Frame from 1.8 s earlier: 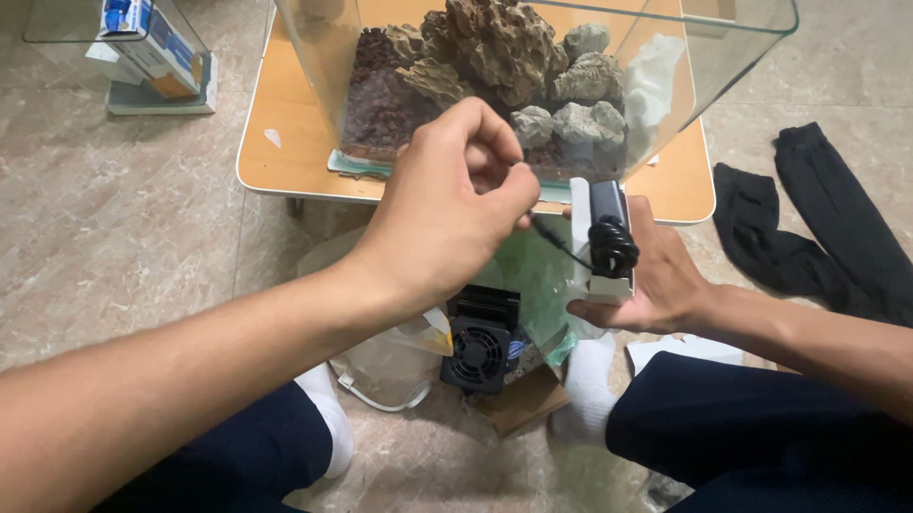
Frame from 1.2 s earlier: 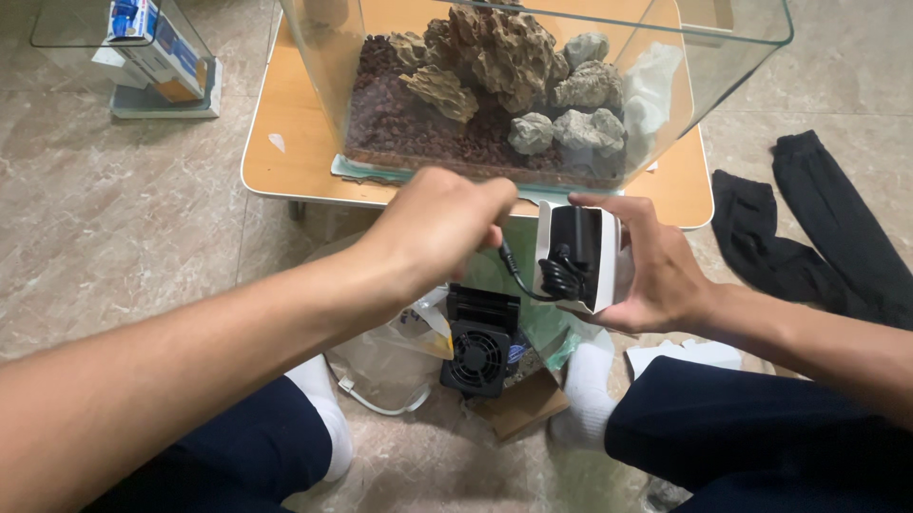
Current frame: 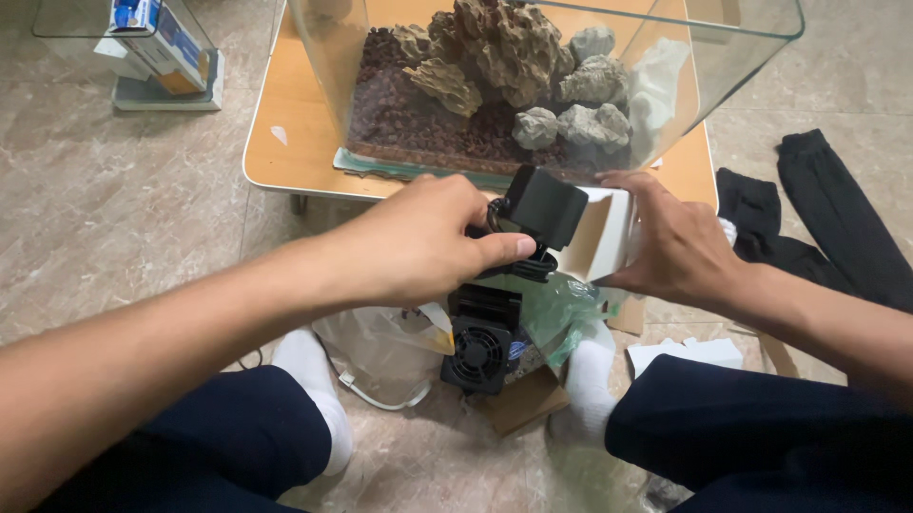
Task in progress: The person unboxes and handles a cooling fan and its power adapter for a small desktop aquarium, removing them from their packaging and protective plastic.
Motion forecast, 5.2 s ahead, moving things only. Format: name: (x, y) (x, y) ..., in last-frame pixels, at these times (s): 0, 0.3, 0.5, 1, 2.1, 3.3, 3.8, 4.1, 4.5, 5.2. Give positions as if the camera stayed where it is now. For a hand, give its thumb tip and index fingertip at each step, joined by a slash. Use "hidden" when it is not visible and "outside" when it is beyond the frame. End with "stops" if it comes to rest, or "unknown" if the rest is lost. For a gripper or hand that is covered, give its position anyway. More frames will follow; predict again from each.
small white cardboard box: (599, 237) (680, 231) (649, 230) (616, 236) (590, 245) (549, 267) (568, 244) (562, 250) (575, 269) (582, 276)
black power adapter with cable: (536, 219) (547, 202) (562, 217) (553, 224) (526, 220) (502, 199) (507, 216) (501, 207) (513, 234) (524, 232)
clear plastic wrapper: (726, 231) (732, 223) (736, 218) (747, 205) (726, 213) (716, 296) (729, 251) (715, 244) (595, 341) (592, 352)
left hand: (531, 244)/(459, 267) (533, 235)/(427, 234) (545, 249)/(443, 257) (523, 264)/(531, 261) (504, 234)/(452, 262) (491, 238)/(465, 264) (497, 243)/(442, 272) (501, 219)/(450, 264) (507, 258)/(490, 266) (470, 276)/(487, 285)
right hand: (588, 285)/(613, 182) (611, 269)/(676, 165) (612, 264)/(660, 159) (608, 286)/(628, 171) (592, 309)/(601, 192) (541, 321)/(596, 259) (566, 310)/(602, 210) (565, 307)/(593, 208) (571, 320)/(577, 226) (573, 332)/(576, 234)

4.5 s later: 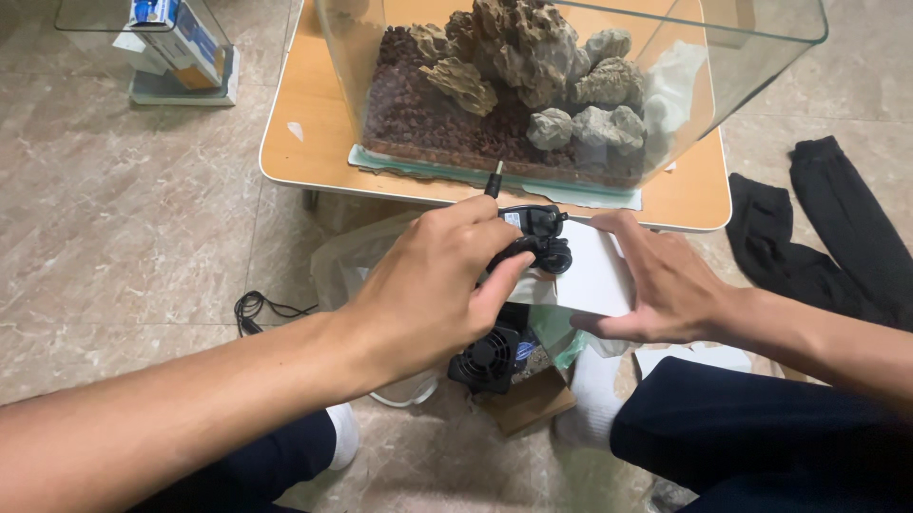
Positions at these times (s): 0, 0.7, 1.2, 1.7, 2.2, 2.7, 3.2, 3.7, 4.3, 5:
small white cardboard box: (589, 271) (597, 278) (601, 278) (594, 278) (586, 269) (596, 250) (591, 268) (610, 230) (592, 239) (614, 236)
black power adapter with cable: (534, 235) (544, 233) (550, 218) (536, 246) (513, 258) (524, 237) (520, 254) (538, 207) (540, 233) (568, 228)
clear plastic wrapper: (608, 343) (606, 354) (605, 355) hidden hidden hidden hidden hidden (603, 324) (607, 319)
left hand: (526, 258)/(509, 266) (489, 276)/(506, 284) (553, 315)/(555, 297) (554, 234)/(522, 237) (531, 236)/(488, 257) (536, 215)/(469, 226) (538, 245)/(496, 261) (559, 220)/(526, 187) (502, 239)/(512, 214) (509, 288)/(587, 163)
right hand: (585, 322)/(593, 229) (587, 334)/(592, 237) (589, 335)/(594, 219) (589, 329)/(597, 220) (590, 325)/(600, 215) (593, 304)/(619, 201) (591, 321)/(603, 214) (596, 287)/(629, 184) (582, 300)/(613, 194) (599, 298)/(640, 184)

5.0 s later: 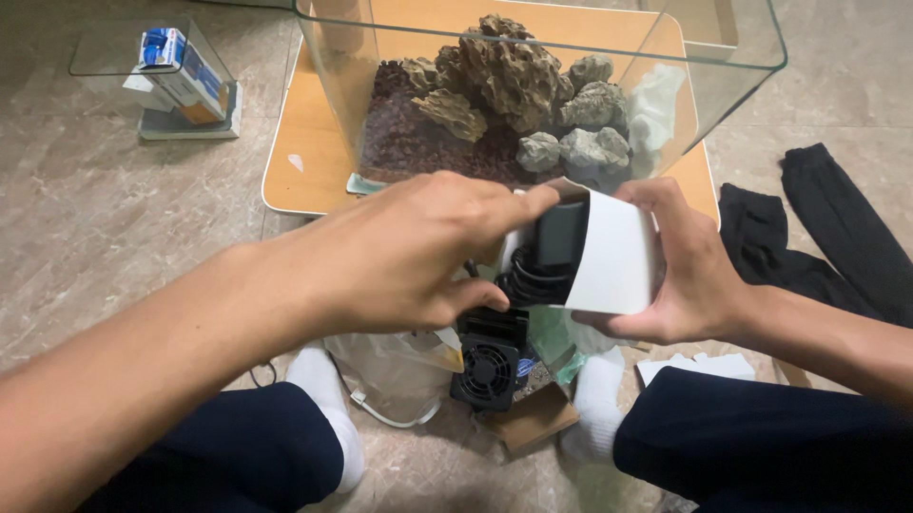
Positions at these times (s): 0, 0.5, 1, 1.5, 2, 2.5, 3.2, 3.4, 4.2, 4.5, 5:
small white cardboard box: (599, 252) (591, 279) (570, 285) (590, 233) (582, 207) (586, 200) (565, 254) (572, 235) (574, 227) (570, 202) (549, 205)
black power adapter with cable: (549, 248) (561, 279) (548, 293) (573, 233) (569, 223) (584, 216) (539, 255) (547, 248) (553, 218) (557, 198) (527, 193)
left hand: (496, 308)/(564, 186) (524, 305)/(576, 237) (544, 312)/(516, 213) (539, 259)/(532, 239) (497, 278)/(509, 278) (491, 261)/(511, 245) (485, 254)/(503, 251) (535, 218)/(538, 228) (540, 294)/(557, 280) (541, 277)/(559, 259) (532, 267)/(535, 238)
right hand: (589, 313)/(621, 202) (570, 337)/(584, 225) (558, 334)/(566, 228) (559, 285)/(585, 183) (566, 259)/(605, 157) (571, 260)/(603, 148) (561, 298)/(565, 202) (551, 288)/(563, 190) (562, 287)/(582, 177) (550, 271)/(578, 174) (538, 274)/(562, 176)

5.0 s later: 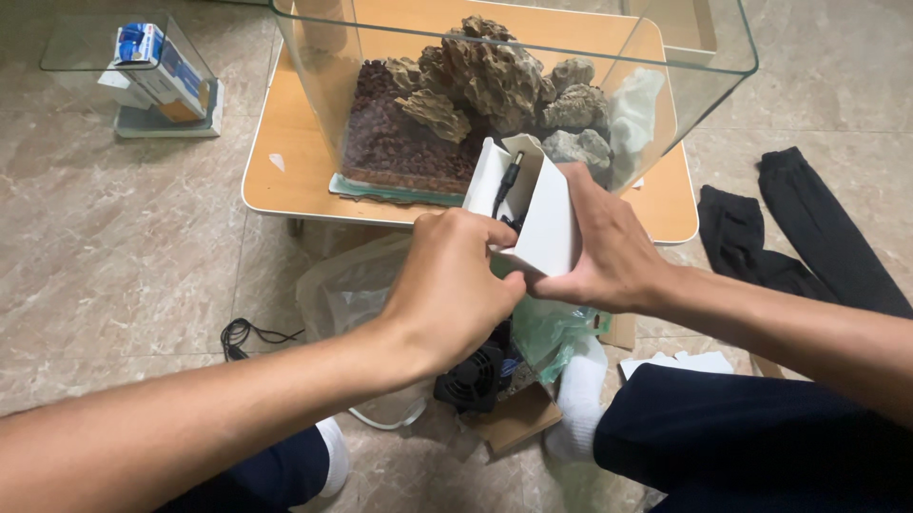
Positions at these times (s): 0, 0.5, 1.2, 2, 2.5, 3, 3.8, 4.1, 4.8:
small white cardboard box: (531, 208) (532, 241) (521, 244) (510, 254) (523, 229) (514, 209) (512, 200) (512, 193) (507, 187)
black power adapter with cable: (509, 197) (504, 246) (498, 246) (489, 259) (506, 229) (508, 207) (520, 197) stops
clear plastic wrapper: hidden hidden (644, 237) (579, 308) (578, 314) (582, 289) (563, 288) (559, 283) (548, 276)
left hand: (514, 271)/(518, 241) (494, 262)/(488, 268) (487, 242)/(470, 256) (487, 237)/(475, 243) (496, 251)/(509, 236) (517, 254)/(516, 223) (529, 230)/(512, 197) (532, 227)/(519, 194) (525, 236)/(501, 202)
right hand: (521, 277)/(544, 179) (533, 296)/(548, 196) (526, 300)/(533, 198) (530, 314)/(494, 194) (542, 305)/(515, 175) (532, 209)/(506, 184) (521, 136)/(489, 167) (529, 123)/(485, 182) (536, 133)/(497, 192)

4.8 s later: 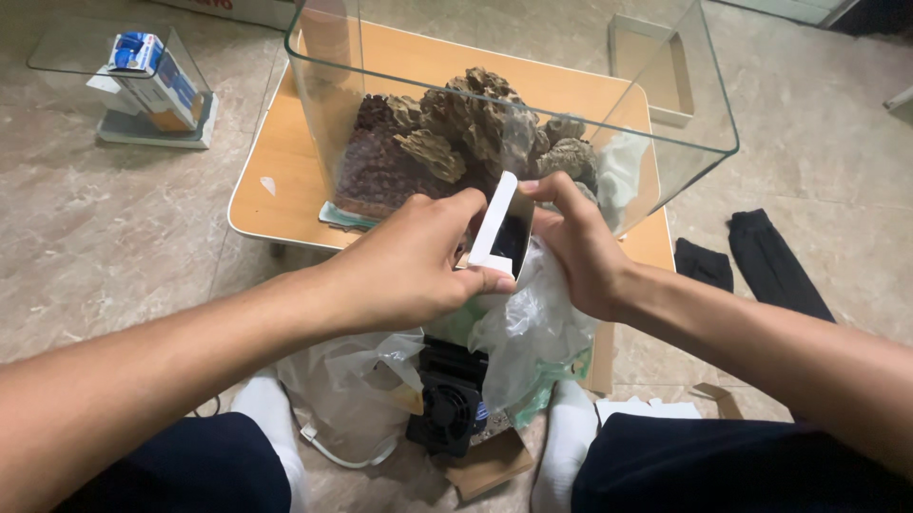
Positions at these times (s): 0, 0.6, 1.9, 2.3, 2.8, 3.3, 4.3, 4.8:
small white cardboard box: (498, 235) (505, 235) (504, 246) (510, 266) (511, 269) (508, 274) (512, 275) (518, 280)
clear plastic wrapper: (532, 325) (526, 335) (552, 334) (552, 365) (545, 369) (544, 375) (554, 362) (570, 363)
left hand: (513, 286)/(491, 249) (518, 255)/(488, 237) (475, 246)/(510, 200) (477, 300)/(502, 242) (492, 261)/(473, 277) (486, 268)/(463, 302) (474, 288)/(474, 290) (438, 292)/(466, 293)
right hand: (529, 186)/(487, 237) (526, 182)/(484, 241) (523, 197)/(488, 217) (492, 324)/(511, 252) (497, 324)/(519, 250) (487, 332)/(523, 255) (509, 331)/(522, 246) (515, 337)/(523, 257)

